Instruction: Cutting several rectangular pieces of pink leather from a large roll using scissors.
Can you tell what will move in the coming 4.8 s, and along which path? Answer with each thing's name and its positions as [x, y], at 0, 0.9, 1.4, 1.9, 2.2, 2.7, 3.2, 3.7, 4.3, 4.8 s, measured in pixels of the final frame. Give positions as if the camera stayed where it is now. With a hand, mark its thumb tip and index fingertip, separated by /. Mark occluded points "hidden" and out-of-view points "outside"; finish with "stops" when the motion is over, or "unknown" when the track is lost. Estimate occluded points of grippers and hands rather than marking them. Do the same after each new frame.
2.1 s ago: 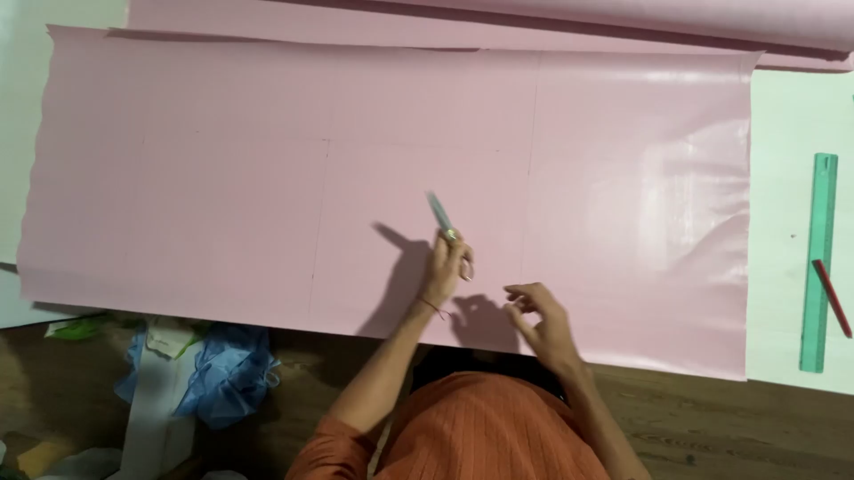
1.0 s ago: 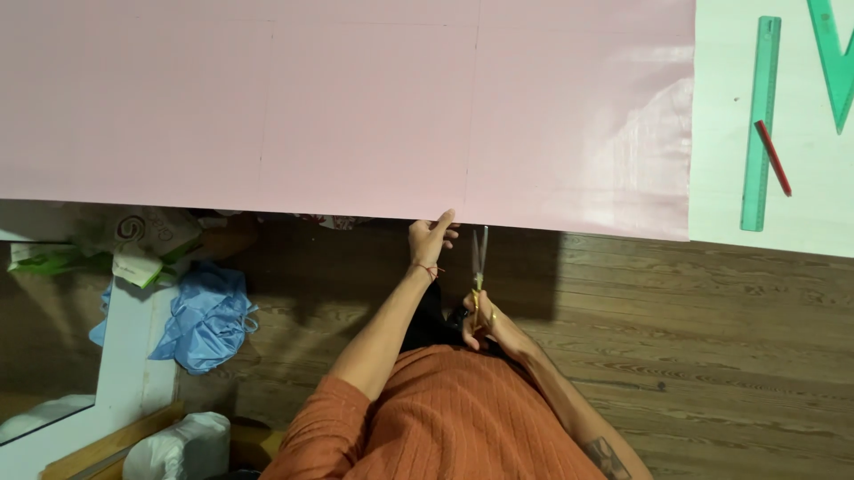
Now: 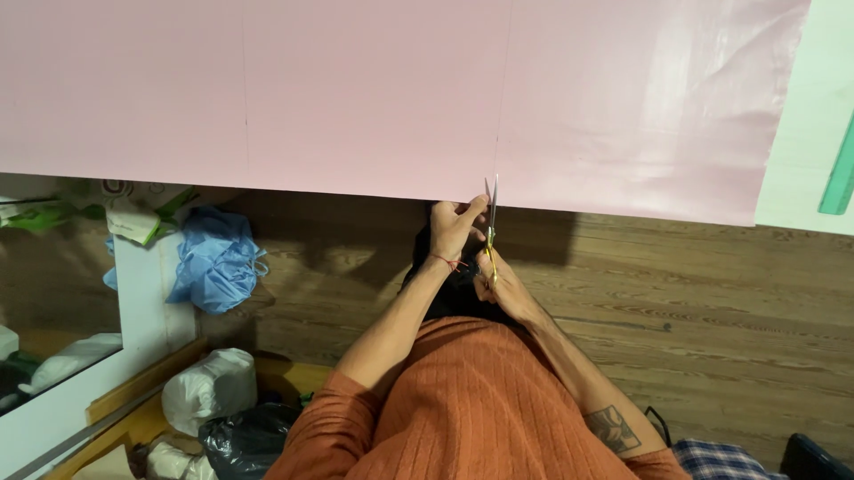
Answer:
gold-handled scissors: [491, 233] [492, 227] [495, 215] [497, 207] [501, 202] [501, 198] [502, 192] [508, 182] [507, 181] [505, 203]
left hand: [484, 198]/[486, 203] [487, 202]/[487, 213] [487, 206]/[484, 221] [485, 209]/[486, 218] [488, 212]/[487, 220] [485, 217]/[484, 226] [487, 224]/[483, 236] [492, 233]/[484, 246] [490, 254]/[481, 260] [480, 272]/[492, 231]
right hand: [484, 256]/[474, 235] [482, 253]/[469, 247] [490, 242]/[475, 250] [491, 230]/[477, 244] [494, 224]/[481, 242] [496, 217]/[479, 235] [497, 214]/[482, 232] [504, 203]/[496, 224] [507, 198]/[487, 224] [501, 221]/[482, 236]

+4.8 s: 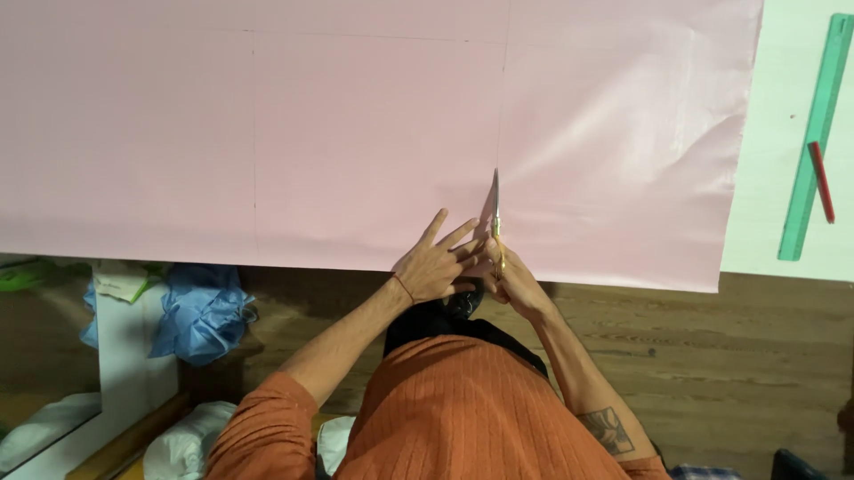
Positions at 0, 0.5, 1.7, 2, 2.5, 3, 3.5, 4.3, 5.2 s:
gold-handled scissors: [496, 224] [497, 217] [505, 186] [506, 175] [504, 156] [505, 137] [510, 119] [511, 153] [509, 147]
left hand: [473, 291]/[484, 250] [469, 301]/[488, 256] [473, 303]/[478, 271] [472, 308]/[485, 270] [474, 315]/[492, 268] [476, 316]/[492, 270] [477, 318]/[494, 269] [501, 262]/[497, 234] [497, 279]/[488, 246]
right hand: [493, 241]/[474, 256] [493, 237]/[477, 253] [502, 202]/[494, 226] [502, 192]/[490, 213] [501, 171]/[493, 195] [501, 152]/[497, 180] [503, 129]/[501, 160] [513, 162]/[495, 189] [507, 162]/[485, 185]

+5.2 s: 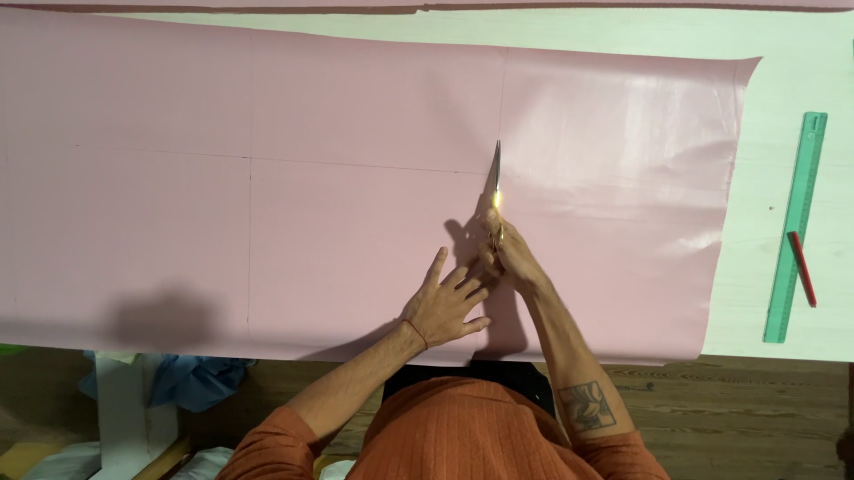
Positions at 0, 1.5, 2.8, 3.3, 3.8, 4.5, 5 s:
gold-handled scissors: [496, 196] [501, 120] [542, 74] [581, 257] [628, 234] [426, 354] [414, 335]
large pink leather sheet: [363, 197] [364, 190] [347, 188] [246, 194] [228, 177] [353, 165] [349, 178]
smaller pink leather rectangle: hidden hidden [614, 200] [625, 196] [669, 221] stops
left hand: [490, 323]/[481, 289] [490, 319]/[495, 272] [486, 318]/[493, 273] [501, 285]/[508, 237] [434, 287]/[427, 270] [383, 314]/[377, 308] [404, 301]/[400, 296]
right hand: [494, 211]/[476, 231] [500, 133]/[493, 166] [541, 90]/[516, 120] [554, 276]/[577, 243] [592, 253]/[587, 250] [436, 378]/[443, 390] [414, 355]/[416, 372]

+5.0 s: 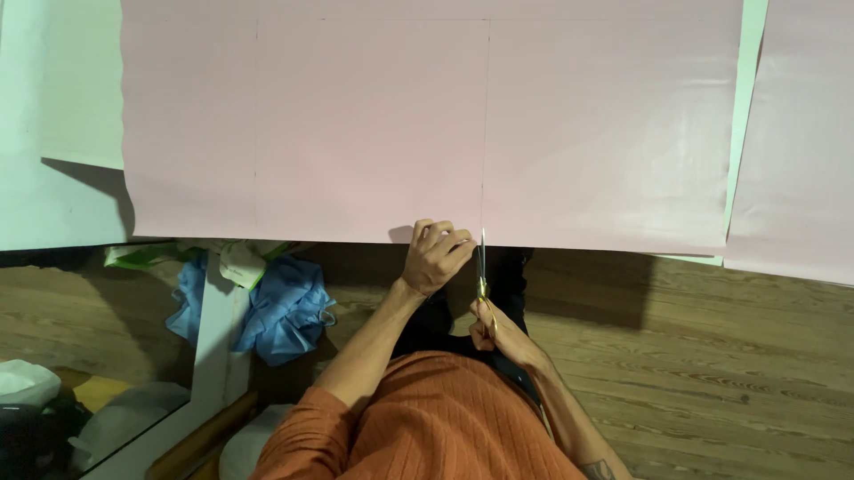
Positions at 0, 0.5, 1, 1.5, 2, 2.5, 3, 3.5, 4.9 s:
gold-handled scissors: [482, 284] [486, 270] stops
large pink leather sheet: [430, 123] [432, 124] [432, 121] [430, 123] [431, 122] [430, 122] [430, 119] [425, 100] [425, 115]
right hand: [482, 302]/[481, 322] [485, 286]/[477, 305] [487, 283]/[478, 303] [487, 283]/[478, 303] [487, 284]/[477, 303] [484, 284]/[475, 301] [482, 286]/[481, 304] stops

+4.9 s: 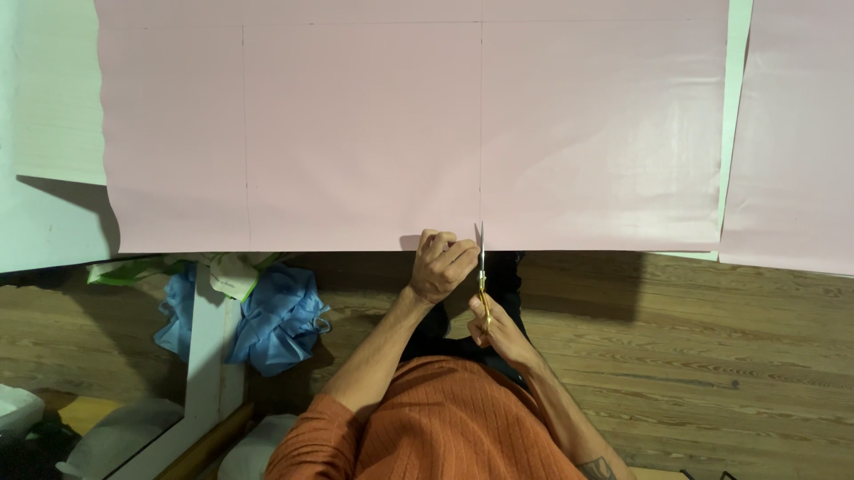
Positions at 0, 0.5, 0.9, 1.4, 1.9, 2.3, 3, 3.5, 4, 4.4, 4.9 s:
gold-handled scissors: [482, 276] [482, 268] [484, 263] [483, 259] [483, 254] [485, 248] [489, 244] [490, 242] [491, 235] [491, 227] [490, 213]
left hand: [480, 255]/[475, 251] [480, 260]/[474, 257] [480, 260]/[474, 258] [478, 262]/[472, 259] [477, 264]/[472, 264] [474, 269]/[472, 266] [479, 272]/[479, 251] [494, 279]/[492, 239] [478, 264]/[487, 243] [491, 287]/[491, 246] [491, 290]/[490, 252]
right hand: [476, 300]/[480, 317] [478, 291]/[480, 306] [478, 286]/[480, 301] [480, 280]/[478, 297] [480, 275]/[473, 289] [484, 265]/[471, 282] [494, 255]/[484, 282] [484, 263]/[474, 276] [488, 254]/[479, 271] [489, 242]/[485, 261] [489, 226]/[478, 246]

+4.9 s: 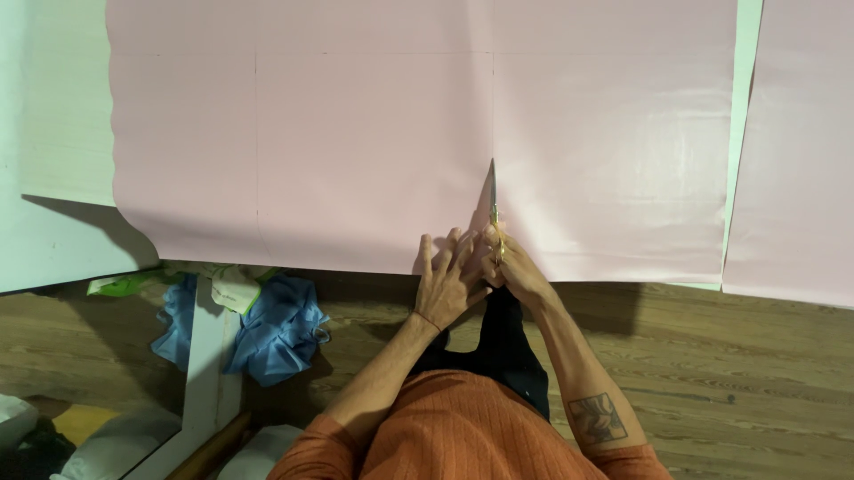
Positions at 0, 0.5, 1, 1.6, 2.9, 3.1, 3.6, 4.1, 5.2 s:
gold-handled scissors: [494, 215] [491, 205] [484, 221] [487, 230] [493, 183] [493, 173] [492, 159] [493, 177] [495, 163]
large pink leather sheet: [422, 137] [422, 141] [428, 145] [424, 152] [432, 155] [434, 154] [432, 155] [428, 166] [429, 170]
left hand: [494, 292]/[493, 254] [487, 298]/[468, 289] [467, 302]/[456, 291] [476, 311]/[482, 265] [482, 309]/[480, 275] [482, 310]/[483, 273] [481, 312]/[486, 273] [491, 287]/[473, 253] [492, 295]/[480, 254]
right hand: [492, 227]/[481, 247] [493, 215]/[483, 240] [485, 233]/[464, 258] [488, 246]/[473, 267] [492, 196]/[479, 218] [494, 185]/[479, 209] [493, 170]/[480, 197] [495, 189]/[482, 214] [499, 173]/[490, 182]

